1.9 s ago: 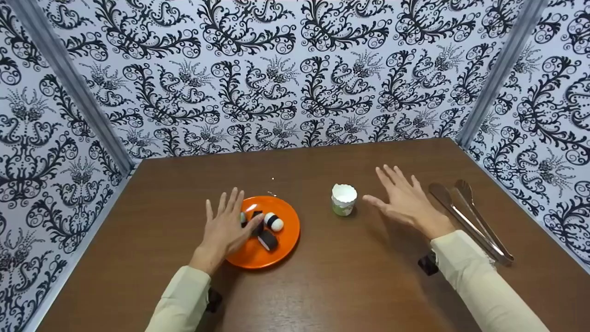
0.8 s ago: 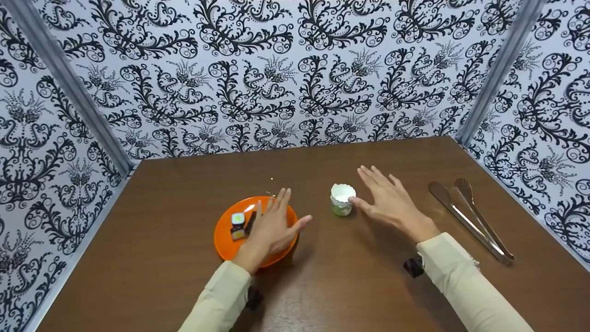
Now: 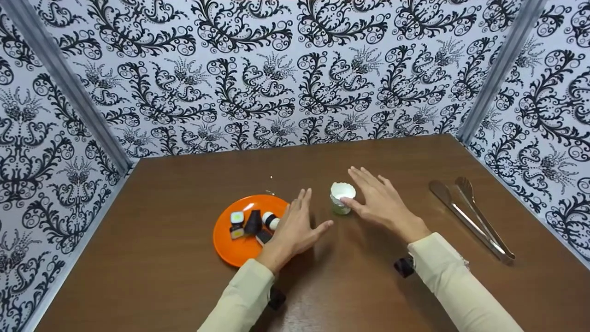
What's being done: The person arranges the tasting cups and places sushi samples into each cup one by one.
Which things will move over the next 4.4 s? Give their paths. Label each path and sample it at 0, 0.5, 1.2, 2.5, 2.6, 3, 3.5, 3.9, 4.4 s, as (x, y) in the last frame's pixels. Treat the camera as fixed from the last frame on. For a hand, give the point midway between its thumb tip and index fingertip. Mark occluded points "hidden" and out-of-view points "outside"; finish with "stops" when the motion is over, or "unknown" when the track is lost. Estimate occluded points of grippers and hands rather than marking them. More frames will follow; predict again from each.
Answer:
left hand: (323, 207) (331, 208) (333, 208) (340, 202) stops
right hand: (348, 187) (344, 193) (342, 198) (346, 199) (346, 199) (346, 200) (347, 201) (348, 202) (348, 197)

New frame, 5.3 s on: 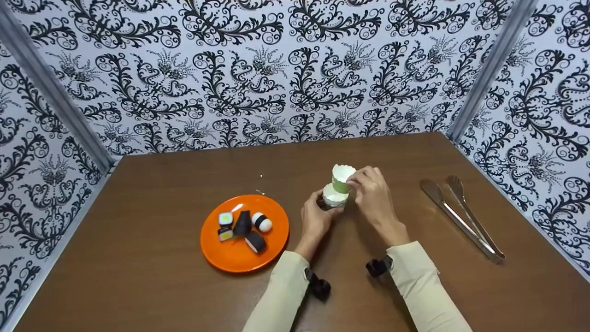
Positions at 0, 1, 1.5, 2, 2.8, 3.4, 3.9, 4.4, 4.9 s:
green paper cup: (343, 179) (358, 183) (355, 187) stops
right hand: (350, 184) (364, 186) (359, 190) (355, 196) (355, 193) (345, 191) (335, 199) (336, 204) (335, 203)

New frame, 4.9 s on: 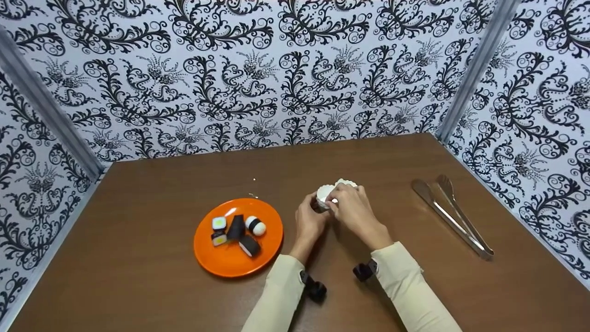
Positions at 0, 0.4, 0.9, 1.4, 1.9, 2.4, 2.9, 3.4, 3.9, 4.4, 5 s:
white paper cup with small dark pattern: (326, 194) (326, 194) (325, 193) (325, 193) (326, 191) (327, 188) (331, 184) (344, 177) (359, 174) (372, 180) (369, 193)
right hand: (328, 205) (329, 205) (329, 205) (328, 204) (328, 201) (330, 198) (334, 192) (346, 185) (362, 182) (374, 186) (371, 197)

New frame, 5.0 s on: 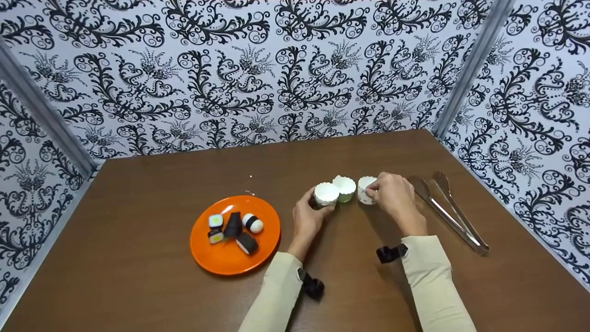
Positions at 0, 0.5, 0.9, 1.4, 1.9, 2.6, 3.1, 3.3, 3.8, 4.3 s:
right hand: (369, 194) (367, 199) (366, 202) (365, 203) (365, 203) (355, 198) (340, 197) (337, 199) (333, 202) (332, 204)

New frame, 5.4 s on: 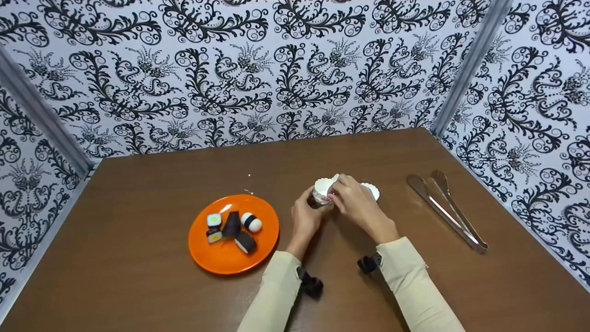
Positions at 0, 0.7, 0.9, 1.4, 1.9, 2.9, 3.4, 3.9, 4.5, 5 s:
white paper cup with red pattern: (324, 189) (327, 185) (328, 184) (331, 187) (342, 194) (354, 207) (355, 211) (356, 212) (358, 214) (360, 214)
right hand: (331, 197) (334, 193) (335, 192) (338, 195) (348, 200) (360, 215) (362, 219) (364, 221) (369, 221) (373, 221)

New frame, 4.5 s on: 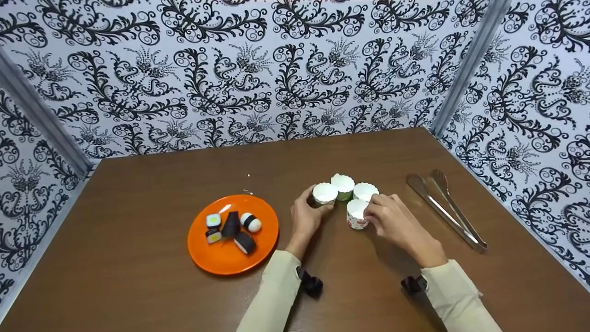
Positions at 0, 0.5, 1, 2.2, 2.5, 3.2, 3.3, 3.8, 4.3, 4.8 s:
right hand: (368, 221) (373, 221) (370, 218) (338, 204) (331, 202) stops

